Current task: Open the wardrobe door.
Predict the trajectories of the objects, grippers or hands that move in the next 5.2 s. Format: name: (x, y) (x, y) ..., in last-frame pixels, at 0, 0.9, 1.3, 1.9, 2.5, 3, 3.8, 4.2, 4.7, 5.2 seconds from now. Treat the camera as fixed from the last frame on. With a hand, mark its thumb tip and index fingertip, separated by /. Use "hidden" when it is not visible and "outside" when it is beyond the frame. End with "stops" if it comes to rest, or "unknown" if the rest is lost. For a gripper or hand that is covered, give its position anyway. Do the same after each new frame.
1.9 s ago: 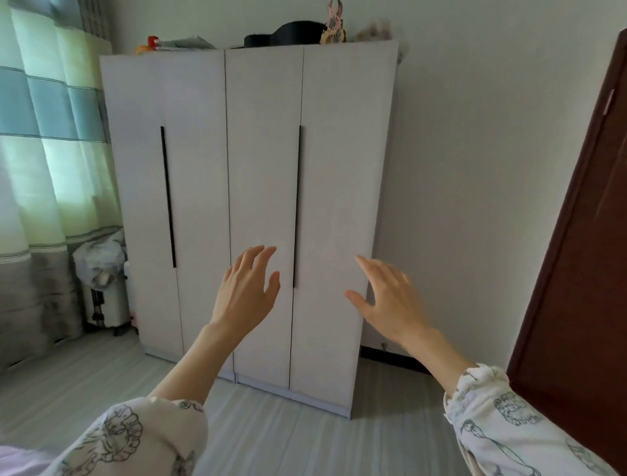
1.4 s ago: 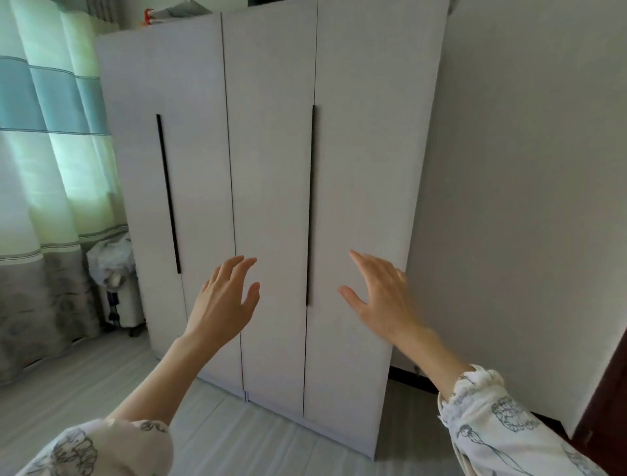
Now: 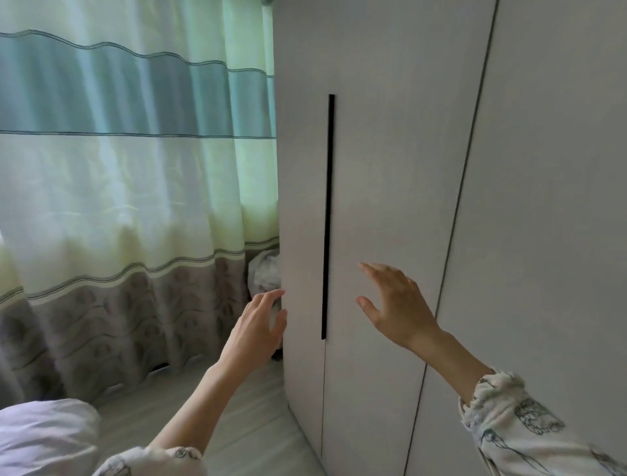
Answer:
pale wardrobe door with long black handle: (302, 221) (302, 221) (319, 192) (308, 199) (290, 193) (292, 200) (275, 189) stops
plain pale wardrobe door: (387, 226) (387, 226) (387, 226) (387, 226) (387, 226) (387, 226) (387, 226) (387, 226) (371, 182) (329, 211)
left hand: (284, 307)/(283, 286) (321, 212)/(324, 197) (319, 213)/(325, 195) (266, 217)/(272, 198) (204, 211)/(217, 196) (176, 201)/(183, 190) (250, 211)/(260, 207) (318, 204)/(328, 193) (316, 205)/(329, 196) (265, 210)/(279, 203)
right hand: (357, 294)/(359, 260) (345, 224)/(344, 203) (345, 228)/(343, 202) (279, 232)/(290, 223) (217, 220)/(223, 211) (174, 211)/(185, 206) (284, 208)/(297, 203) (337, 220)/(344, 196) (333, 228)/(335, 201) (280, 235)/(292, 215)

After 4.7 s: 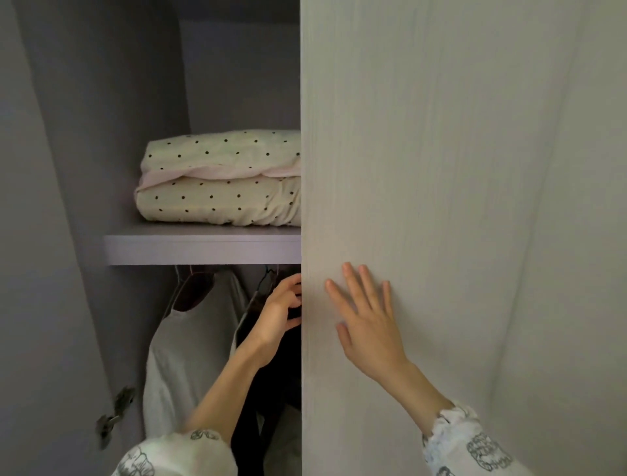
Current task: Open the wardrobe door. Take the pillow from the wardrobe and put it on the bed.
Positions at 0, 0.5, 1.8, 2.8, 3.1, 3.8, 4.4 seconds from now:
plain pale wardrobe door: (416, 240) (440, 314) outside (511, 220) stops
cream polka-dot pillow with pink underside: (245, 154) (245, 154) (245, 154) (245, 154) (300, 153) (299, 145) (311, 105)
left hand: (299, 301)/(313, 276) (355, 392)/(375, 350) outside (299, 182)/(297, 150) (317, 168)/(311, 130) (289, 136)/(295, 118) (291, 95)/(300, 71)
right hand: (342, 328)/(329, 281) (382, 419)/(383, 358) outside (334, 177)/(346, 142) (329, 181)/(348, 138) (340, 146)/(339, 120) (389, 100)/(381, 79)

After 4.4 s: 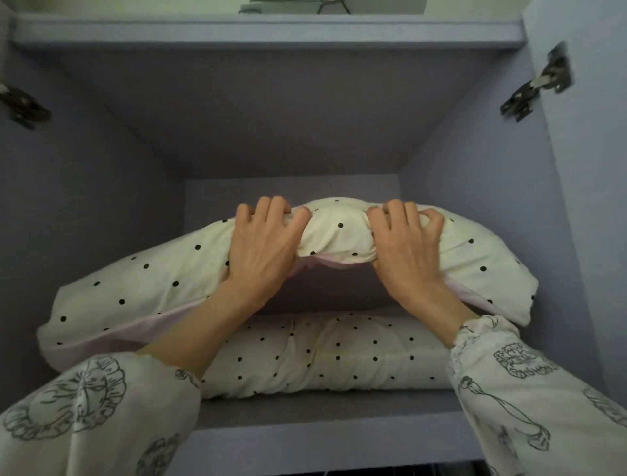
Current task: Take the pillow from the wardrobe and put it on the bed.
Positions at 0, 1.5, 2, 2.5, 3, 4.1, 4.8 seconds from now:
cream polka-dot pillow with pink underside: (304, 250) (322, 388) (318, 420) outside outside outside hidden
left hand: (279, 244)/(289, 220) (315, 315)/(312, 277) (318, 314)/(292, 276) (292, 398)/(245, 386) (318, 402)/(298, 349) (312, 453)/(278, 365) unknown
right hand: (393, 242)/(381, 223) (363, 373)/(364, 330) (364, 394)/(358, 347) (335, 383)/(335, 334) (375, 398)/(365, 358) outside outside

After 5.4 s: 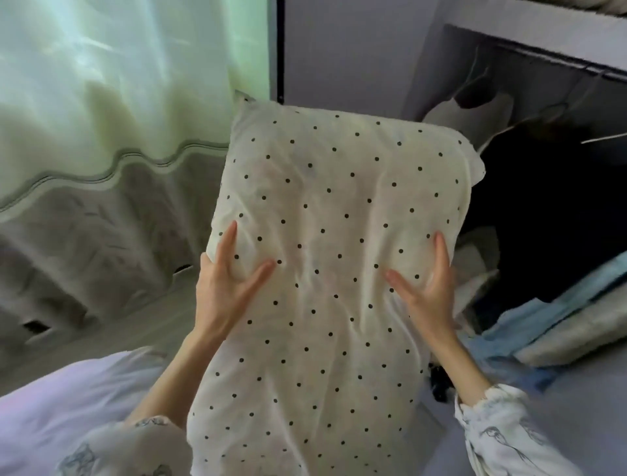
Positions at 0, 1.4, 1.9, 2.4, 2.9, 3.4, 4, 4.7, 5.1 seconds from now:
cream polka-dot pillow with pink underside: (328, 294) outside outside outside hidden hidden hidden hidden hidden
left hand: (275, 263)/(234, 219) outside outside unknown
right hand: (383, 269)/(436, 229) outside outside unknown

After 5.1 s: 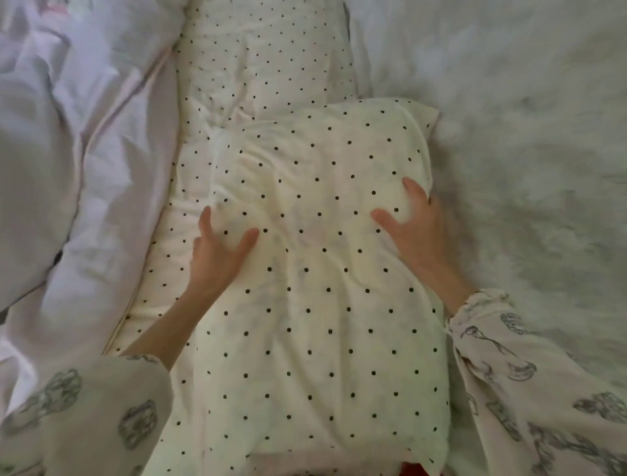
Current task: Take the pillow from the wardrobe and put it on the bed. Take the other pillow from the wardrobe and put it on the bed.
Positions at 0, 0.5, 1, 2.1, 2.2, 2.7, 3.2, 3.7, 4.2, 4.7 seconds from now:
cream polka-dot pillow with pink underside: (321, 285) (325, 255) (342, 253) (335, 220) (333, 227) (334, 251) (340, 267) (340, 267) hidden hidden
left hand: (258, 228)/(208, 207) (282, 246)/(245, 213) (294, 267)/(245, 246) (298, 164)/(256, 137) (299, 172)/(260, 148) (320, 265)/(311, 236) (307, 359)/(308, 322) outside/(23, 469) unknown
right hand: (375, 210)/(404, 178) (382, 235)/(406, 215) (415, 241)/(433, 238) (399, 147)/(405, 147) (392, 161)/(402, 157) (367, 258)/(376, 235) (358, 342)/(372, 312) (144, 467)/(157, 416) unknown

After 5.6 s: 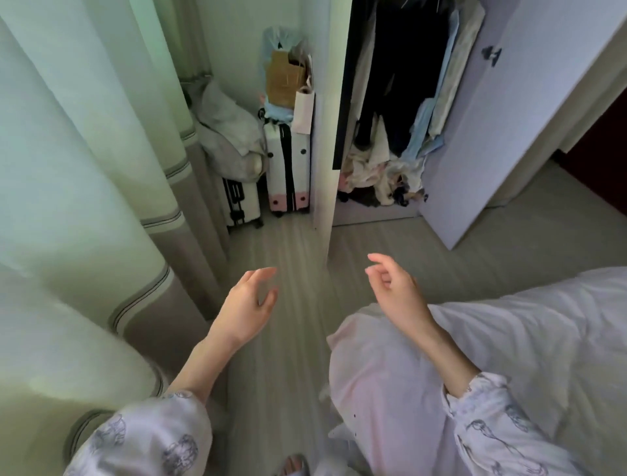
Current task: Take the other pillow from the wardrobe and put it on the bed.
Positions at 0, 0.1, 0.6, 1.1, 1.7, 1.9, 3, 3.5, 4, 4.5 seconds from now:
left hand: (273, 290)/(274, 271) (280, 267)/(282, 251) (343, 147)/(347, 139) (410, 114)/(415, 109) (463, 25)/(466, 18) outside outside outside outside outside
right hand: (370, 271)/(365, 258) (371, 253)/(368, 243) (391, 144)/(390, 139) (444, 114)/(446, 111) (486, 24)/(486, 22) outside outside outside outside outside

